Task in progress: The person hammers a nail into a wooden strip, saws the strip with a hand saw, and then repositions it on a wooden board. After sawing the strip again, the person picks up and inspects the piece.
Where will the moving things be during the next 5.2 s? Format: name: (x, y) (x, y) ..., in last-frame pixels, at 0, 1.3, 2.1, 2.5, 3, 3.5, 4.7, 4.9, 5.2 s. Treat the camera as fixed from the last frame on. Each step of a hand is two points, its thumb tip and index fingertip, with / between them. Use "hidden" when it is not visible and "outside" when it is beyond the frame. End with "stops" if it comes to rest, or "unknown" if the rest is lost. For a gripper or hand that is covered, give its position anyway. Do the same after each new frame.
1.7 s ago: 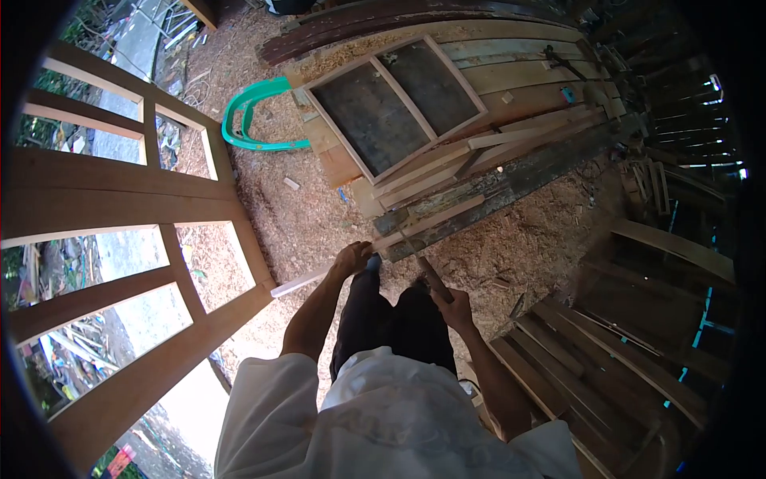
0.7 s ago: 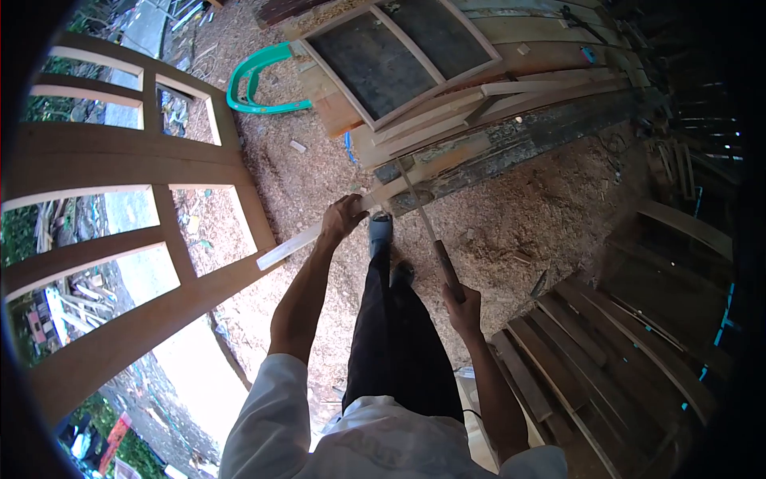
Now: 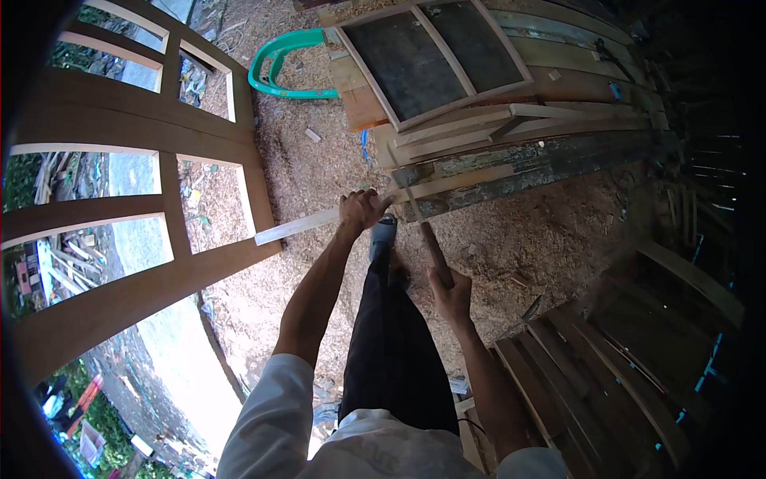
long pale wooden strip: (387, 200) (402, 195) (380, 202) stops
hand saw with long wooden handle: (426, 229) (489, 198) (404, 208) (394, 216) (396, 222) (388, 208) (408, 239) (387, 207) (402, 241)
left hand: (394, 201)/(376, 192) (413, 157)/(406, 163) (380, 196)/(369, 204) (379, 194)/(368, 207) (381, 194)/(368, 206) (381, 194)/(368, 206) (378, 211)/(372, 199) stops
right hand: (428, 271)/(430, 286) (498, 243)/(499, 260) (414, 247)/(420, 265) (401, 255)/(409, 270) (398, 256)/(405, 273) (391, 234)/(397, 255) (418, 268)/(421, 297) (391, 230)/(398, 260) (418, 273)/(418, 304)

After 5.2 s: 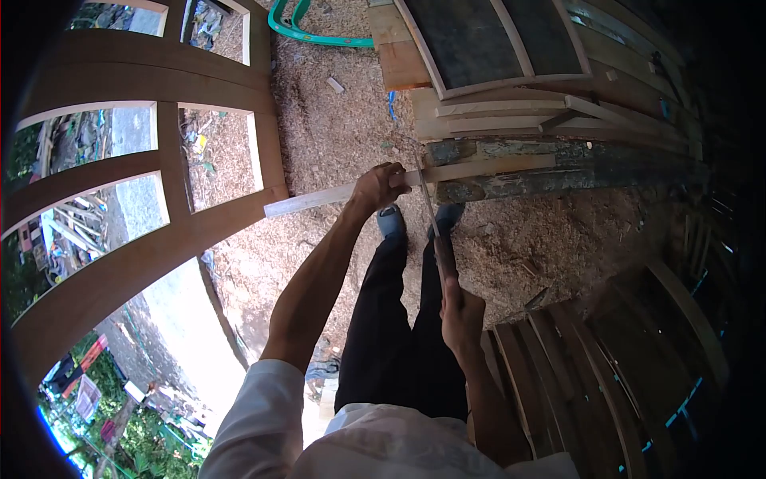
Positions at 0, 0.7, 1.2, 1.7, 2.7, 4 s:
hand saw with long wooden handle: (437, 236) (425, 190) (430, 215) (432, 223) (422, 201) (422, 193)
right hand: (450, 278)/(444, 309) (434, 207)/(435, 240) (445, 251)/(446, 286) (445, 258)/(444, 294) (432, 235)/(434, 267) (426, 223)/(432, 253)

